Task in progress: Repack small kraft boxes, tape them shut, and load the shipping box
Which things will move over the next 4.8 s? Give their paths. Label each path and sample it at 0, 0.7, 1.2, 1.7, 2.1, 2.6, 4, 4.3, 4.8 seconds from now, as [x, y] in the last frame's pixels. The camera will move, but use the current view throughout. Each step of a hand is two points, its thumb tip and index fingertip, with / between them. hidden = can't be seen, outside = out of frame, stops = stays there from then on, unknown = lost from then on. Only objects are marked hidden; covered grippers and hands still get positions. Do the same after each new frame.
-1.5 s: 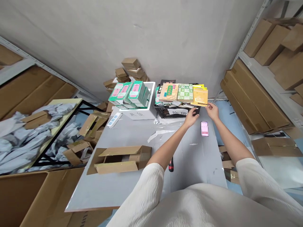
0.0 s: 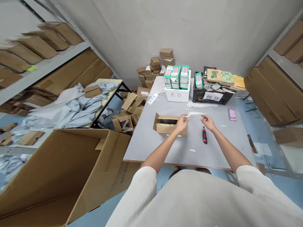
kraft box with slit tape and loose flaps: [169, 125] [173, 127] [177, 126] [167, 125] [146, 120] [117, 109] stops
left hand: [187, 120]/[188, 115] [161, 126]/[156, 116] [166, 126]/[165, 123] [152, 126]/[151, 122] [127, 124]/[124, 118] [112, 123]/[109, 116] [97, 167]/[94, 159] [73, 188]/[70, 179] [60, 200]/[60, 189]
right hand: [200, 119]/[200, 116] [184, 125]/[185, 122] [184, 128]/[186, 120] [176, 126]/[176, 122] [154, 122]/[155, 118] [136, 117]/[140, 109] [117, 149]/[116, 147] [99, 162]/[99, 160] [86, 168]/[86, 167]

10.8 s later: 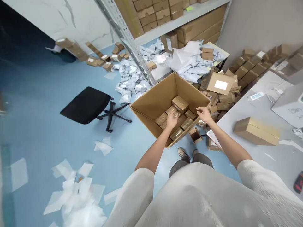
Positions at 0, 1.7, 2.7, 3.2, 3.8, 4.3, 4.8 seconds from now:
small taped kraft box: [177, 134] [177, 136] [173, 132] [171, 119] [169, 104] [202, 109] [233, 133]
right hand: [198, 111]/[196, 109] [180, 132]/[180, 132] [175, 128]/[175, 125] [176, 118]/[176, 116] [181, 104]/[181, 101] [215, 108]/[216, 105] [245, 135]/[242, 132]

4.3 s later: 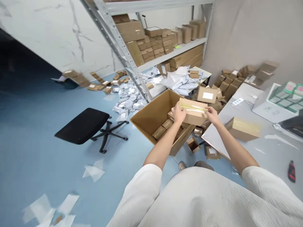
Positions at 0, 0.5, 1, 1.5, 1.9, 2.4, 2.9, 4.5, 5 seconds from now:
small taped kraft box: [193, 112] [218, 129] [231, 136] [263, 145] stops
small taped kraft box: [185, 134] [185, 134] [185, 134] [185, 134] [185, 134] [185, 134] [185, 134] [177, 132] [181, 124]
left hand: [183, 110]/[180, 101] [215, 124]/[212, 116] [228, 134]/[225, 126] [211, 126]/[211, 120] [177, 121]/[178, 117] [170, 129]/[169, 127] [177, 137]/[176, 137] unknown
right hand: [204, 111]/[204, 108] [234, 131]/[232, 129] [248, 137]/[246, 136] [228, 127]/[226, 125] [191, 117]/[189, 116] [179, 123]/[179, 122] [184, 128]/[185, 127] [177, 125]/[178, 125] unknown

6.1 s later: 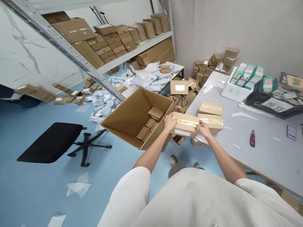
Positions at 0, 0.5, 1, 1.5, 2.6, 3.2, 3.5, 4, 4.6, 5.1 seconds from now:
small taped kraft box: [211, 109] [211, 109] [211, 109] [211, 109] [211, 109] [211, 109] [211, 109] [211, 109] [215, 100] [214, 100]
small taped kraft box: [185, 124] [192, 131] [202, 120] [203, 113] [202, 112] [193, 113] [193, 114] [195, 110] [196, 101] [196, 101]
left hand: [175, 119]/[174, 113] [183, 125]/[181, 120] [194, 119]/[194, 114] [194, 114]/[198, 109] [196, 115]/[199, 110] [194, 115]/[190, 109] [189, 115]/[188, 109] [193, 121]/[191, 110] [195, 109]/[196, 103] [213, 110]/[213, 104]
right hand: [196, 125]/[195, 122] [203, 132]/[203, 131] unknown

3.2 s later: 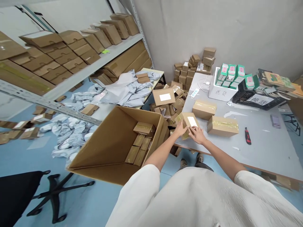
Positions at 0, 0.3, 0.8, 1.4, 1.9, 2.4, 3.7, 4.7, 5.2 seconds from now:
small taped kraft box: [204, 110] [204, 110] [204, 110] [206, 104] [204, 103] [210, 102] [201, 104] stops
small taped kraft box: [187, 124] [188, 124] [188, 120] [187, 109] [187, 109] [187, 109] [187, 109] [188, 104] [188, 103]
left hand: [189, 126]/[183, 119] [183, 126]/[181, 119] [188, 131]/[184, 119] [187, 118]/[188, 110] [206, 115]/[205, 108] [211, 116]/[209, 108] [198, 117]/[196, 109] [190, 115]/[192, 107] [205, 116]/[207, 112]
right hand: [190, 133]/[189, 127] [194, 134]/[194, 128] [196, 130]/[195, 124] [212, 112]/[211, 108] [211, 110]/[211, 106] [215, 111]/[216, 106] [208, 114]/[207, 112] [208, 115]/[206, 111] [218, 116]/[217, 114]

